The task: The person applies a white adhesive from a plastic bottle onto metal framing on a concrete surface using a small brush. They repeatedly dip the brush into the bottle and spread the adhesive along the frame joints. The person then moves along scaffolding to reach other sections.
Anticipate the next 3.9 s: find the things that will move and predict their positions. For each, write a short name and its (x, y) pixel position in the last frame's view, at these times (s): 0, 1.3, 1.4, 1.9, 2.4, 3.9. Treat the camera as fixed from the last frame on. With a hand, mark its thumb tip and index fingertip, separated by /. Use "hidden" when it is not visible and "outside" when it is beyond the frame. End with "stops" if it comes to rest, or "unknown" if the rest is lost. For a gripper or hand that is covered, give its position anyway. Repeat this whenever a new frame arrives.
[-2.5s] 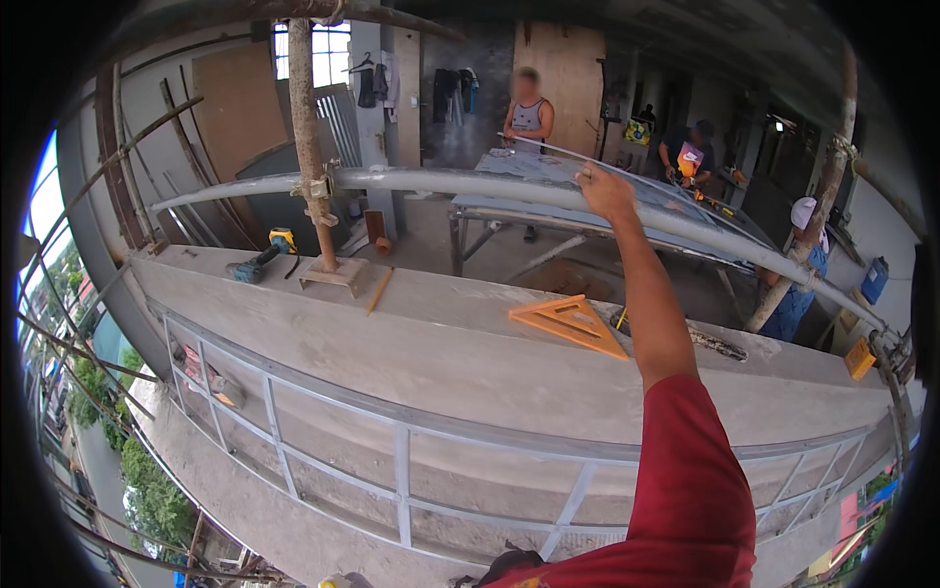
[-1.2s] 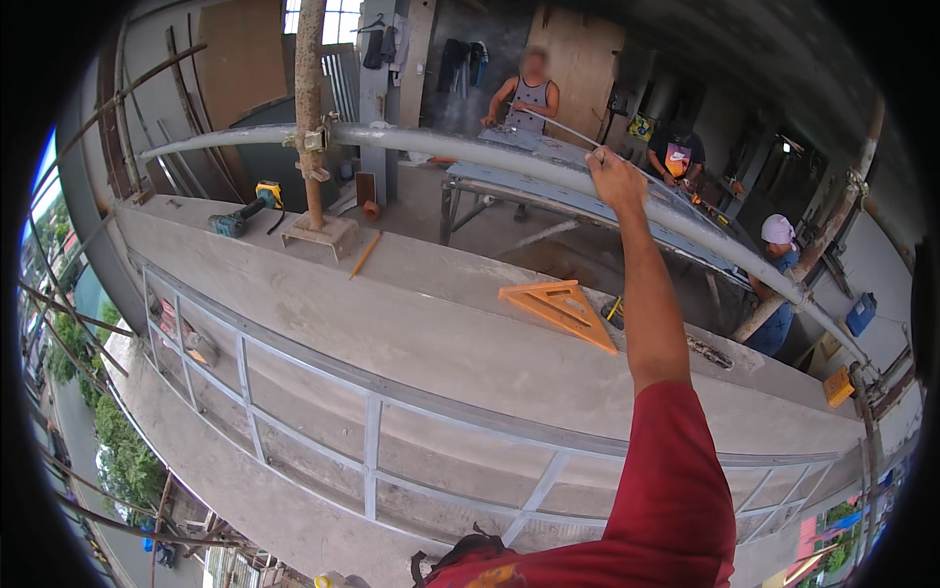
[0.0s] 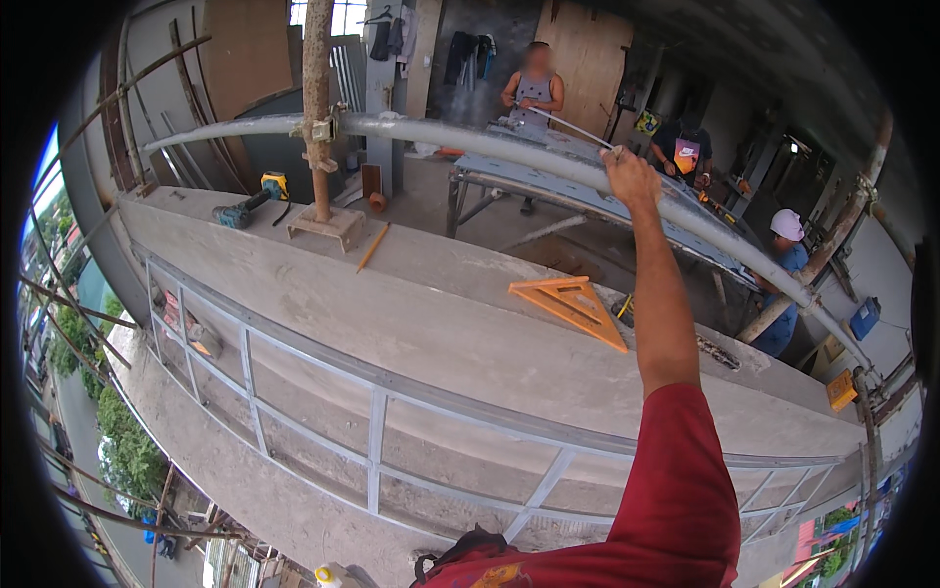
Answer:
cut-open white plastic jug with yellow cap: (335, 578) outside outside hidden hidden (296, 551)
small wooden-handled paintbrush: (613, 153) (616, 136) (626, 140) (623, 128) (613, 141) (623, 147)
left hand: outside outside outside outside outside (307, 562)/(293, 558)
right hand: (604, 150)/(617, 156) (604, 129)/(610, 125) (628, 127)/(628, 124) (639, 118)/(633, 124) (605, 136)/(617, 144) (619, 139)/(634, 152)

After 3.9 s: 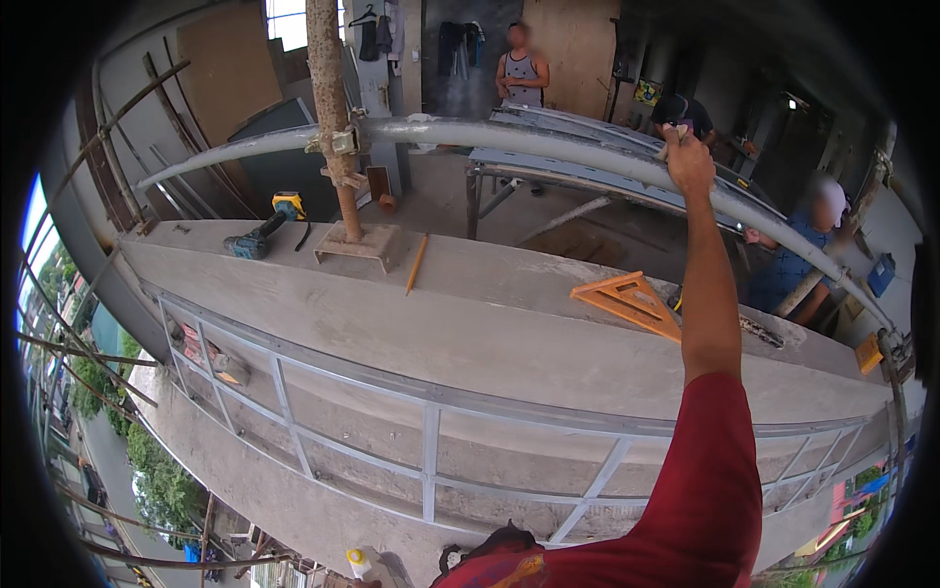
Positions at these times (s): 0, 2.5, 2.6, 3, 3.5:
cut-open white plastic jug with yellow cap: (367, 570) (388, 584) (385, 582) (359, 572) (329, 557)
small wooden-handled paintbrush: (676, 134) hidden (673, 128) (640, 140) (426, 489)
left hand: (380, 579)/(364, 577) outside outside/(359, 587) (349, 587)/(332, 578) (295, 568)/(280, 544)

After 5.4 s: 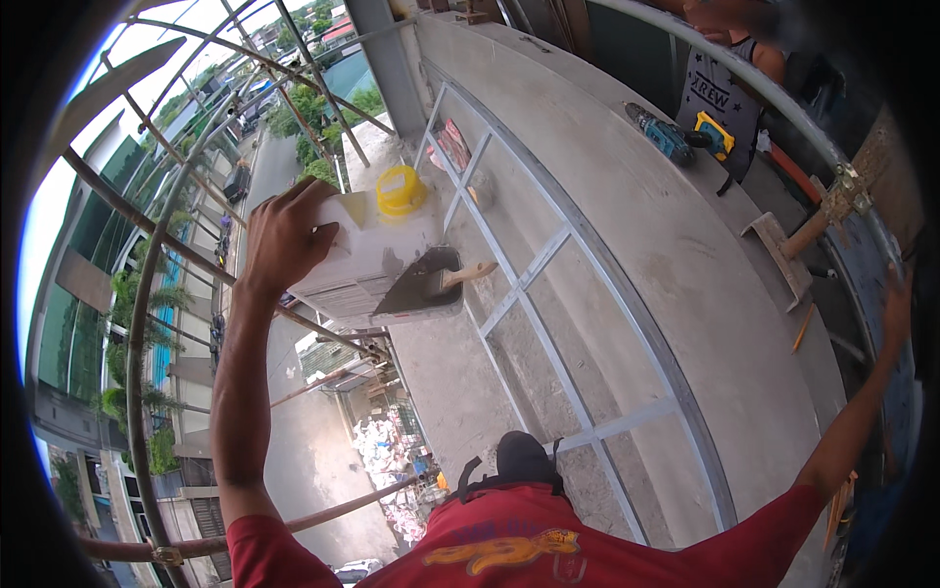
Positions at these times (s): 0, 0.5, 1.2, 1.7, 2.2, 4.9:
cut-open white plastic jug with yellow cap: (374, 257) (400, 103) outside hidden hidden hidden
small wooden-handled paintbrush: (458, 276) (452, 136) (514, 21) hidden hidden hidden
left hand: (326, 229)/(330, 203) (373, 66)/(385, 46) outside unknown

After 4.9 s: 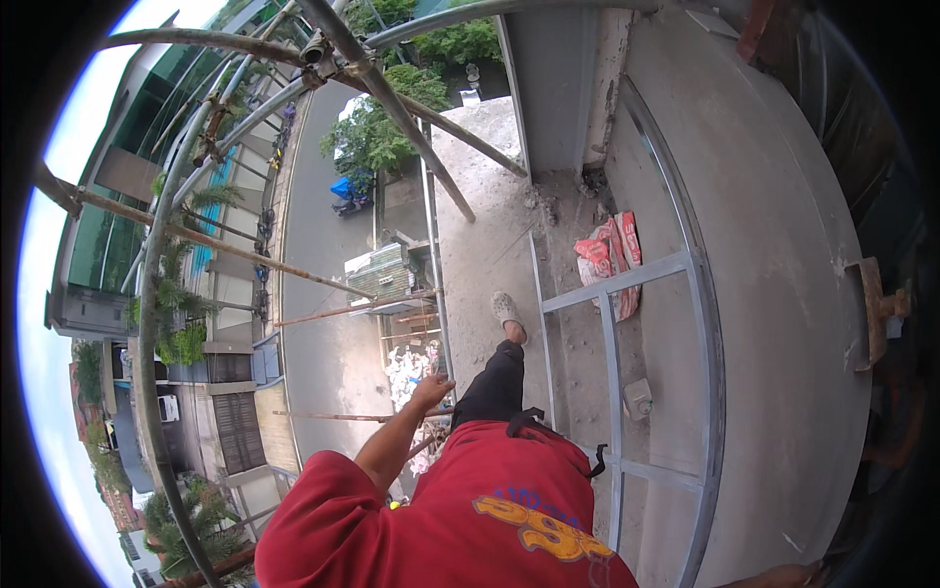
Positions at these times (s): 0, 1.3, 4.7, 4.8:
left hand: (455, 383)/(446, 376) (528, 253)/(518, 252) unknown
right hand: (826, 561)/(832, 569) outside unknown

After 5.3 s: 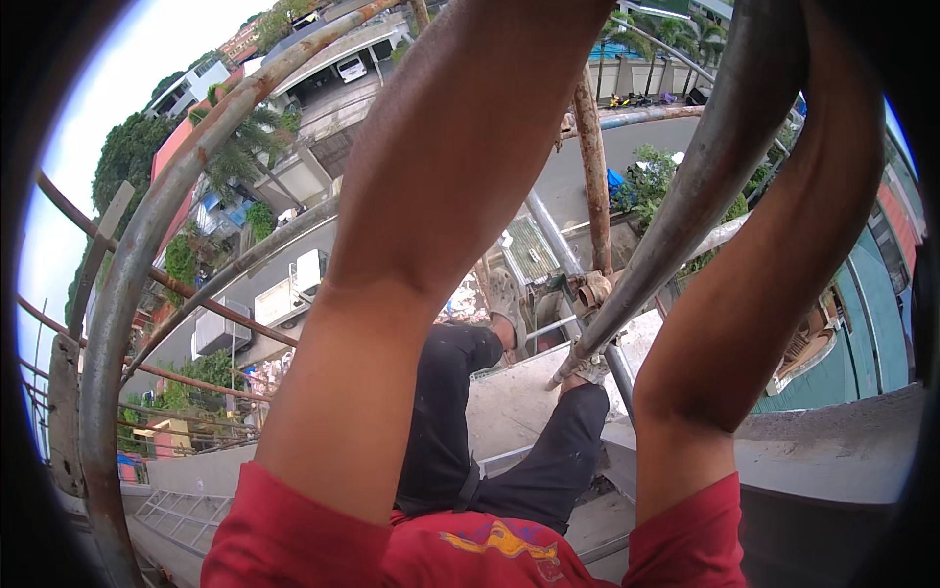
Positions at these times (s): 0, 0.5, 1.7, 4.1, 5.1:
right hand: outside (787, 40)/(781, 43) unknown

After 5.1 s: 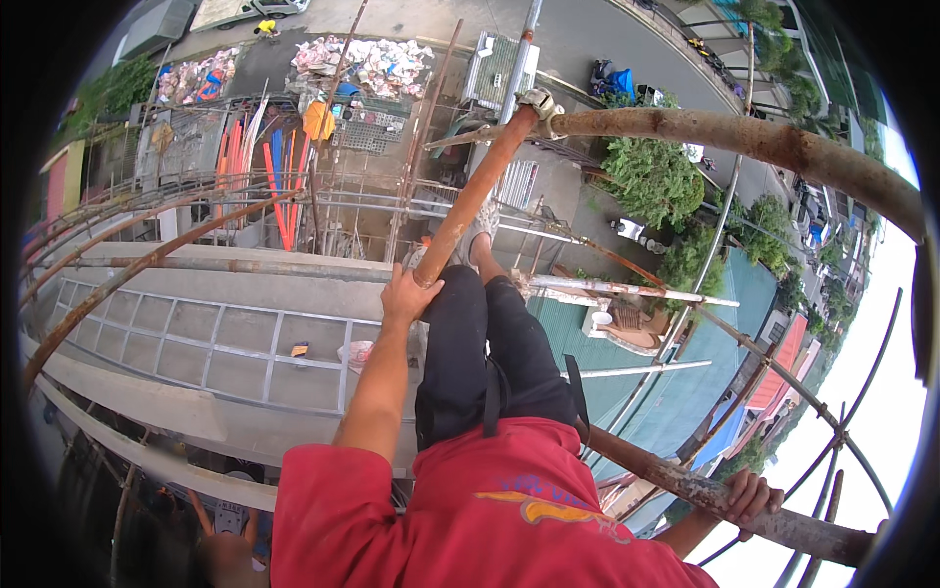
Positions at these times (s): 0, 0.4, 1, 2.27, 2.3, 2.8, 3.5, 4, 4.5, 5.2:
metal wrench: hidden hidden hidden (553, 161) (555, 157) (549, 131) (544, 137) (536, 140) (529, 137) (539, 141)
left hand: (443, 284)/(417, 280) (441, 275)/(414, 275) (443, 275)/(418, 270) (446, 222)/(432, 186) (442, 224)/(426, 189) (440, 226)/(427, 189) (439, 225)/(425, 190) (439, 226)/(422, 191) (437, 230)/(419, 196) (443, 226)/(427, 193)
right hand: (738, 539)/(771, 509) (758, 489)/(752, 490) (612, 455)/(609, 444) (563, 162)/(552, 164) (563, 155)/(552, 157) (549, 132)/(542, 131) (531, 151)/(541, 134) (531, 148)/(530, 148) (520, 149)/(525, 147) (538, 145)/(531, 141)

